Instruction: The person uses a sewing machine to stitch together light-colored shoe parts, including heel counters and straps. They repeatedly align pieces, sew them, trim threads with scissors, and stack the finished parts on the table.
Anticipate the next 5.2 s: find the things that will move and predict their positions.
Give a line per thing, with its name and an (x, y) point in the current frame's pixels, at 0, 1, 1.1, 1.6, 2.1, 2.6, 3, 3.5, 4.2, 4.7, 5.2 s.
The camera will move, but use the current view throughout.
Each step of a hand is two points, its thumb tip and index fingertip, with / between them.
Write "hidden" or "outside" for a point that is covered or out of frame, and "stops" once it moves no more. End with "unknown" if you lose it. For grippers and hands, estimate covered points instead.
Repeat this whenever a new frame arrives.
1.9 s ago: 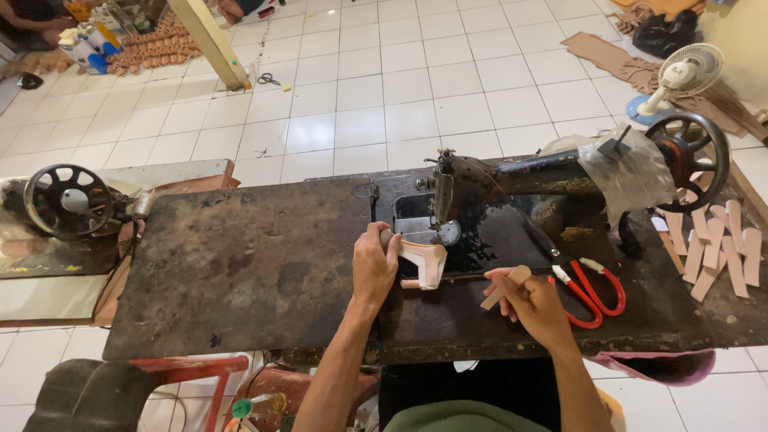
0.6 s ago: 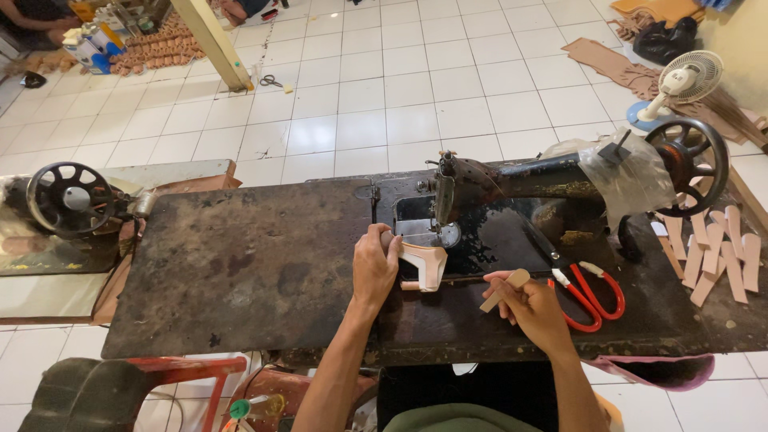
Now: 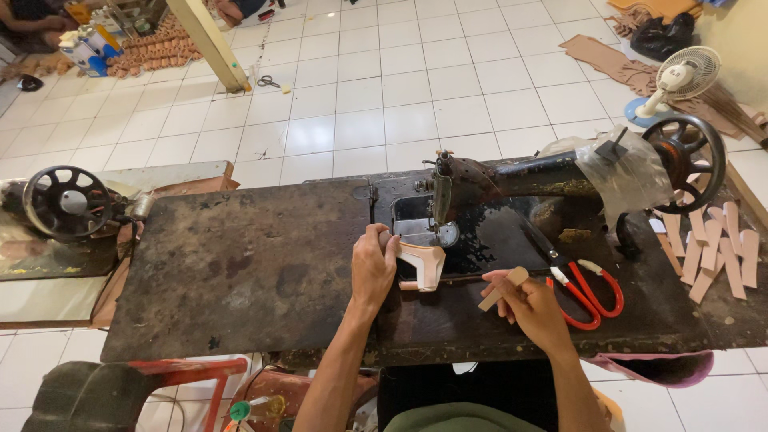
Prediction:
beige Y-shaped heel counter: (419, 256) (410, 252) (410, 252) (417, 254) (422, 251) (415, 258) (411, 248) (413, 243) (408, 237) (406, 232) (404, 230)
narrow beige strap: (503, 289) (490, 280) (491, 279) (487, 301) (501, 287) (502, 292) (479, 243) (463, 237) (460, 235) stops
black sewing machine handwheel: (683, 164) (683, 164) (683, 164) (683, 164) (683, 164) (683, 164) (683, 164) (683, 164) (683, 164) (680, 172) (677, 180)
left hand: (396, 236)/(385, 229) (472, 285)/(468, 268) (484, 291)/(481, 278) (463, 284)/(464, 281) (407, 237)/(395, 228) (434, 266)/(431, 252) (440, 270)/(432, 253) (439, 270)/(432, 260) (431, 267)/(438, 243) stops
right hand: (499, 282)/(487, 281) (482, 286)/(483, 286) (479, 291)/(480, 289) (477, 306)/(479, 302) (499, 284)/(485, 286) (497, 292)/(496, 284) (477, 243)/(480, 238) (457, 237)/(460, 237) (474, 249)/(483, 229) unknown

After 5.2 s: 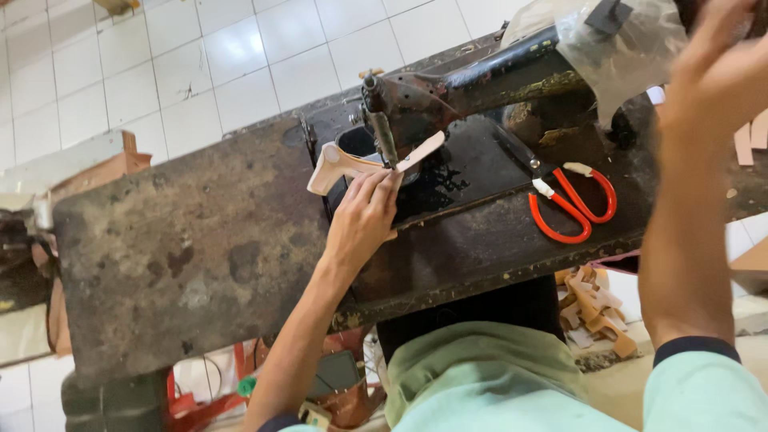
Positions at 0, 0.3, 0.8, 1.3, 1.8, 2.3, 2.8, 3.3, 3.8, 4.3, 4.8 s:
beige Y-shaped heel counter: (354, 168) (351, 154) (350, 148) (348, 150) (350, 146) (347, 147) (396, 191) (396, 188) stops
narrow beige strap: (420, 151) (422, 157) (414, 166) (412, 159) (413, 160) (414, 157) hidden hidden hidden hidden hidden
left hand: (392, 199)/(395, 171) (383, 194)/(386, 177) (379, 195)/(380, 179) (381, 193)/(381, 180) (379, 191)/(383, 178) (380, 184)/(377, 172) (387, 197)/(386, 184) (386, 195)/(386, 183) (384, 191)/(384, 181) (384, 185)/(378, 180) (385, 184)/(383, 175)
right hand: (663, 7)/outside (400, 135)/(394, 111) (426, 173)/(423, 165) (425, 166)/(421, 160) (425, 166)/(420, 161) (417, 151)/(413, 145) (406, 137)/(397, 72) (414, 136)/(411, 125) (413, 138)/(413, 138) (411, 136)/(412, 139) (409, 138)/(407, 131)

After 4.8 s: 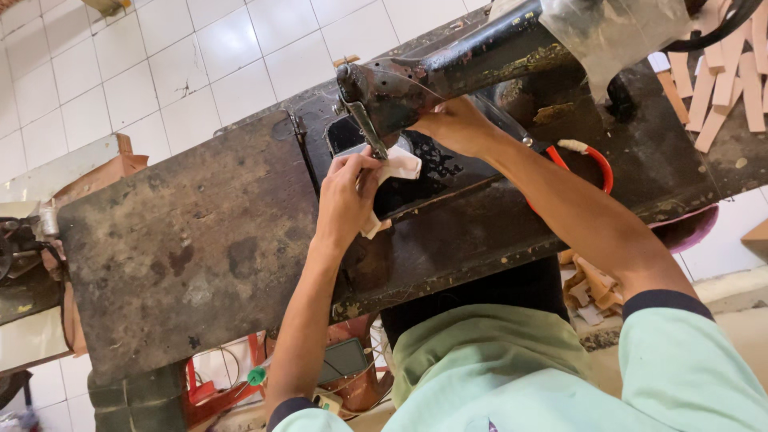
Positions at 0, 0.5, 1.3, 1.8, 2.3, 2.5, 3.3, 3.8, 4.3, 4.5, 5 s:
beige Y-shaped heel counter: (389, 168) (422, 175) (417, 175) (416, 170) (401, 147) (382, 143) (359, 127) (401, 57) (405, 52) (408, 50) (390, 57)
narrow beige strap: hidden (353, 169) (366, 155) (365, 153) (385, 182) (393, 194) (391, 181) (386, 167) (383, 162) (382, 160) (374, 160)
left hand: (377, 170)/(375, 161) (402, 188)/(395, 179) (359, 167)/(364, 155) (362, 163)/(362, 156) (383, 174)/(370, 175) (386, 176)/(365, 161) (389, 186)/(367, 147) (384, 182)/(368, 146) (380, 171)/(372, 144) stops
right hand: (400, 121)/(398, 114) (392, 121)/(383, 57) (407, 119)/(402, 120) (406, 121)/(406, 123) (405, 119)/(393, 98) (417, 125)/(434, 139) (417, 177)/(401, 164) (416, 175)/(400, 164) (404, 144)/(408, 143) (394, 122)/(383, 96) (402, 129)/(393, 123)

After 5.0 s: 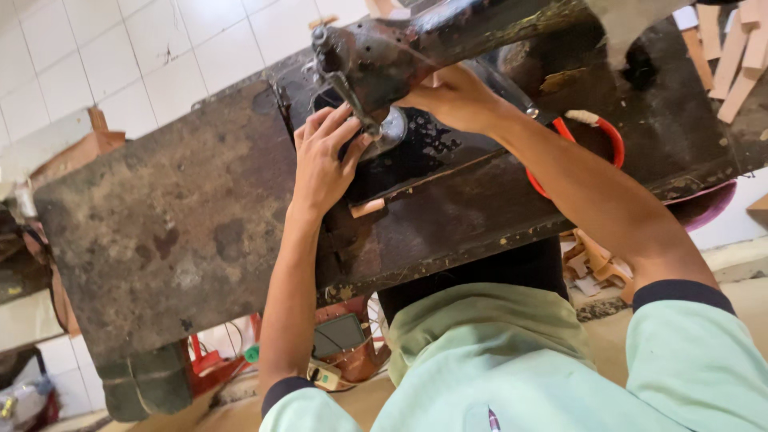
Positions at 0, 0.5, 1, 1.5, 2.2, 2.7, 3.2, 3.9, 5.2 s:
beige Y-shaped heel counter: (378, 12) (311, 88) (284, 149) (317, 221) (393, 196) (381, 174) (375, 160) (368, 153) (317, 114)
narrow beige strap: (363, 131) (353, 131) (353, 146) (371, 151) (379, 148) (376, 144) hidden hidden hidden
left hand: (367, 139)/(362, 119) (366, 145)/(357, 123) (369, 165)/(355, 141) (402, 175)/(370, 145) (389, 175)/(381, 146) (386, 163)/(356, 134) (376, 147)/(347, 125) (401, 158)/(363, 141) (369, 150)/(351, 137)
right hand: (393, 97)/(383, 90) (400, 96)/(388, 95) (400, 97)/(388, 93) (396, 96)/(381, 90) (405, 149)/(388, 139) (408, 150)/(393, 138) (408, 146)/(389, 137) (414, 148)/(393, 136) outside

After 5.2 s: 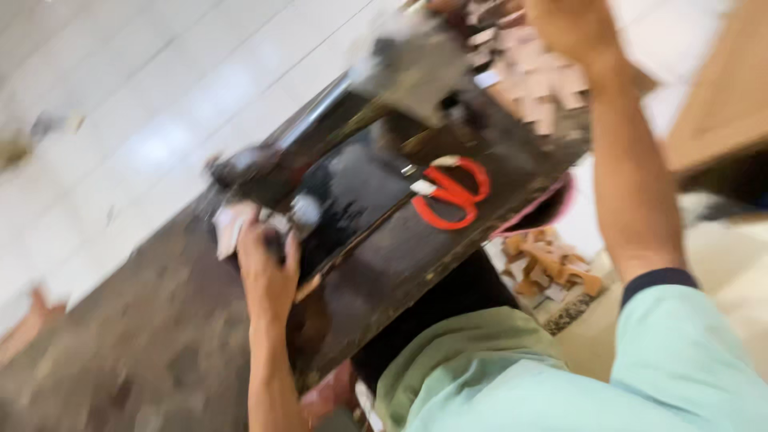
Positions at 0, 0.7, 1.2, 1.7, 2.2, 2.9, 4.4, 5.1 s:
large bunch of orange and beige shoe parts: (546, 266) (546, 266) (546, 266) (546, 266) (553, 260) (555, 269) (130, 332) (143, 364)
left hand: (291, 236)/(273, 230) (308, 262)/(299, 268) (539, 246)/(549, 233) (566, 266)/(568, 253) (541, 260)/(537, 255) (523, 271)/(523, 267) (90, 388)/(114, 367) (94, 419)/outside
right hand: outside (552, 288)/(547, 304) (542, 290)/(547, 293) (567, 260)/(603, 264) (539, 248)/(584, 231) (581, 258)/(596, 258) (148, 359)/(69, 309) (209, 385)/(144, 348)

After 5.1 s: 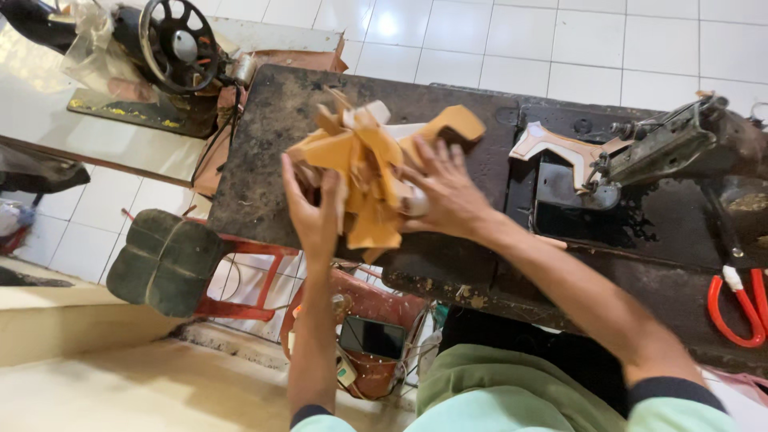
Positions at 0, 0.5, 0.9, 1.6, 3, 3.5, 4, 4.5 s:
large bunch of orange and beige shoe parts: (370, 170) (304, 158) (320, 147) stops
small bunch of curved orange shoe parts: (633, 403) (633, 403) (633, 403) (633, 403) (638, 406) outside outside (568, 244)
broad orange and beige shoe part: hidden hidden outside outside outside (694, 420) outside (497, 250)
left hand: (330, 174)/(285, 154) (257, 135)/(247, 125) (389, 129)/(376, 116) outside unknown
right hand: (395, 238)/(390, 161) (373, 247)/(389, 192) (410, 268)/(426, 234) outside (683, 417)/(699, 422) outside outside (570, 293)/(556, 245)

